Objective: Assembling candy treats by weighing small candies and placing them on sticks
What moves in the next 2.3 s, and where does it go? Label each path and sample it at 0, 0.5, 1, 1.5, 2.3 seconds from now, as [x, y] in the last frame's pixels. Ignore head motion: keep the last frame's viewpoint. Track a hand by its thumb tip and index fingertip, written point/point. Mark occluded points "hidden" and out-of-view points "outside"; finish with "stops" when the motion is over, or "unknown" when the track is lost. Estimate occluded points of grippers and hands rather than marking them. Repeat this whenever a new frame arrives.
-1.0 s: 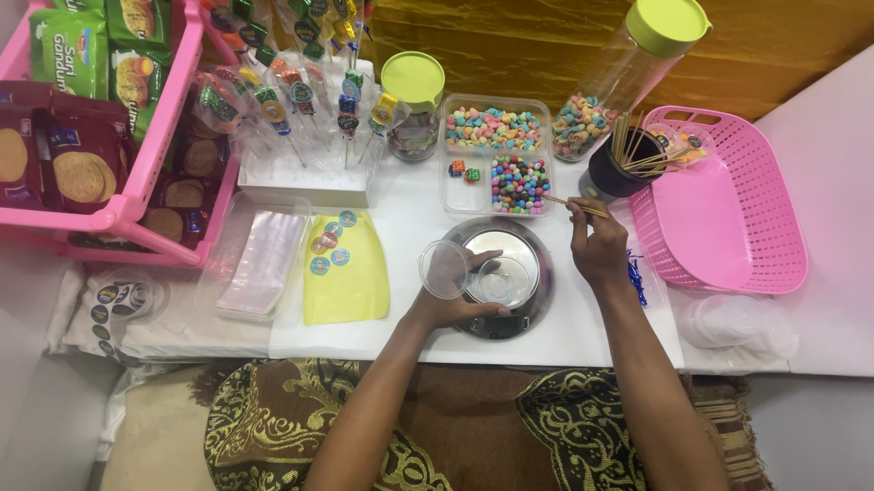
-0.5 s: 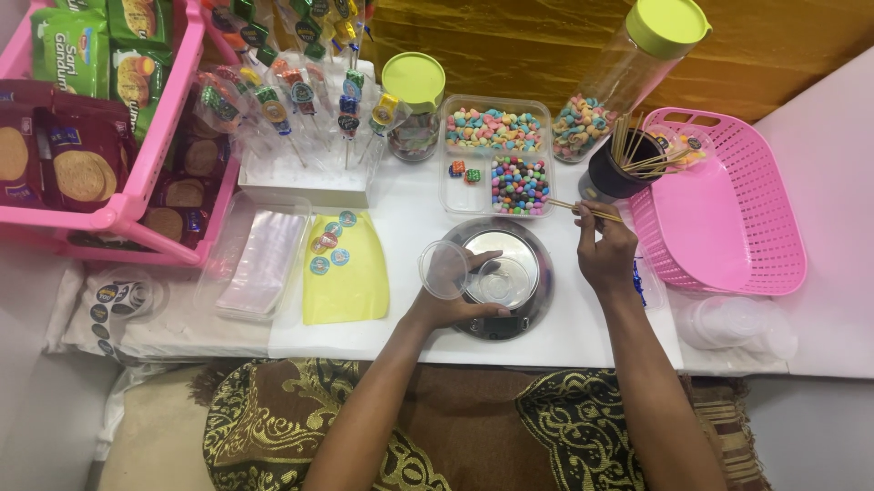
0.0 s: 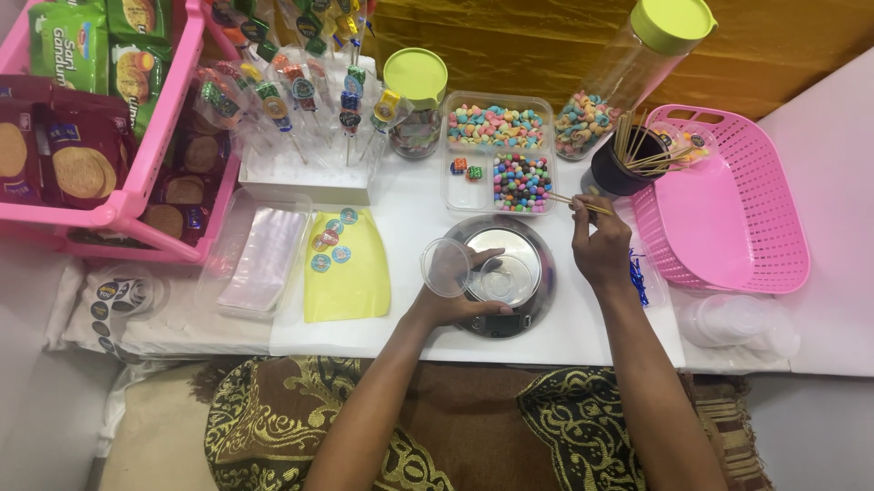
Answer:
pair of wooden chopsticks: [578, 202] [582, 202] [578, 203] [573, 203] [582, 248]
right hand: [577, 200]/[579, 200] [584, 200]/[583, 196] [581, 201]/[579, 198] [576, 199]/[576, 197] [585, 245]/[577, 244]

